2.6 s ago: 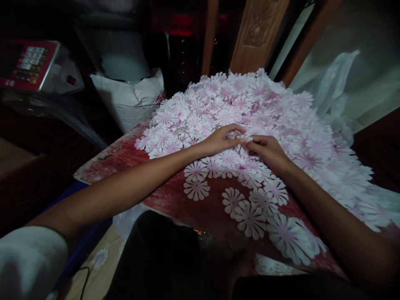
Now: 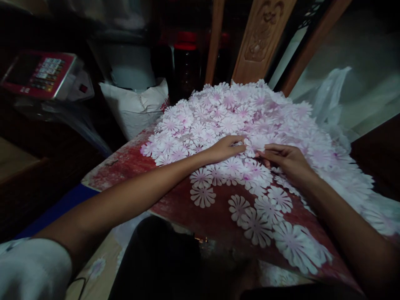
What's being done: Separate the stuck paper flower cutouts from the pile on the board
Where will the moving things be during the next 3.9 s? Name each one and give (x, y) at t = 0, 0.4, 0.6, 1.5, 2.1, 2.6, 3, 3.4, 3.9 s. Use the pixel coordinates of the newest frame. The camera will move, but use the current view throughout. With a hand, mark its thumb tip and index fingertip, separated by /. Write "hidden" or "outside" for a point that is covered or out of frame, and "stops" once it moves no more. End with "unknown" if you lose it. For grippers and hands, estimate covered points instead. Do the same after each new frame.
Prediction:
white and pink paper flower cutout: (254, 148) (266, 147) (345, 192) hidden hidden hidden hidden hidden hidden
white and pink paper flower cutout: hidden hidden hidden (248, 150) (256, 152) (268, 150) (309, 287) hidden hidden
left hand: (252, 149)/(241, 153) (253, 148)/(241, 153) (255, 151)/(239, 153) (263, 156)/(235, 156) (261, 156)/(245, 158) (253, 154)/(246, 155) (252, 155)/(246, 156) (251, 144)/(248, 151) (241, 153)/(245, 145)
right hand: (256, 154)/(259, 151) (265, 150)/(267, 150) (310, 179)/(304, 191) (243, 163)/(247, 157) (258, 156)/(265, 156) (274, 154)/(281, 153) (294, 199)/(280, 194) (251, 160)/(253, 160) (247, 163)/(246, 153)

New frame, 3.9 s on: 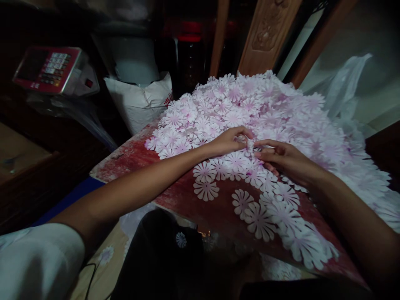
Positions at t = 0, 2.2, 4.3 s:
left hand: (246, 147)/(250, 140) (260, 142)/(243, 149) unknown
right hand: (252, 157)/(251, 148) (265, 143)/(261, 157) (279, 134)/(263, 149)

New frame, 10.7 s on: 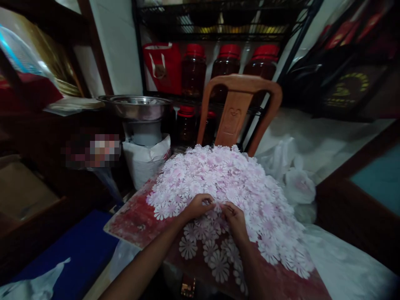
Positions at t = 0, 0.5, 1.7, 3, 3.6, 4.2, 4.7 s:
left hand: (216, 205)/(213, 206) (214, 202)/(213, 204) (217, 198)/(210, 199) (216, 199)/(212, 201) (215, 200)/(211, 202) (211, 194)/(210, 189) (210, 190)/(204, 191)
right hand: (220, 203)/(222, 208) (229, 206)/(232, 214) (215, 201)/(216, 207) unknown

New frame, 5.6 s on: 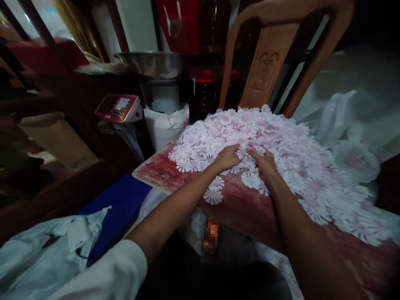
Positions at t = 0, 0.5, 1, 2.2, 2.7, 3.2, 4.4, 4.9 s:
pile of paper flower cutouts: (262, 150) (254, 150) (256, 149) (256, 152) stops
left hand: (240, 159)/(241, 156) (240, 155)/(239, 154) (246, 157)/(242, 154) (245, 155)/(238, 155) (246, 155)/(239, 153) (248, 154)/(237, 155) (240, 157)/(238, 157) (244, 157)/(239, 157)

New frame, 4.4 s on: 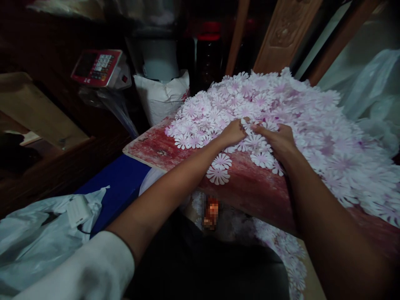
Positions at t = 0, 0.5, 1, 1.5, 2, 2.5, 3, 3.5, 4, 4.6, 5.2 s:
left hand: (251, 131)/(248, 131) (255, 132)/(249, 131) (259, 129)/(245, 129) (253, 131)/(246, 130) (252, 132)/(246, 130) (256, 129)/(245, 130) (256, 131)/(248, 129) (262, 127)/(247, 127) (258, 130)/(249, 129) (264, 125)/(249, 130) (258, 128)/(245, 132)
right hand: (249, 128)/(256, 126) (251, 129)/(258, 128) (251, 128)/(258, 125) (250, 129)/(258, 125) (251, 129)/(258, 126) (253, 126)/(256, 128) (252, 123)/(254, 127) (256, 123)/(258, 127) (253, 126)/(256, 128) stops

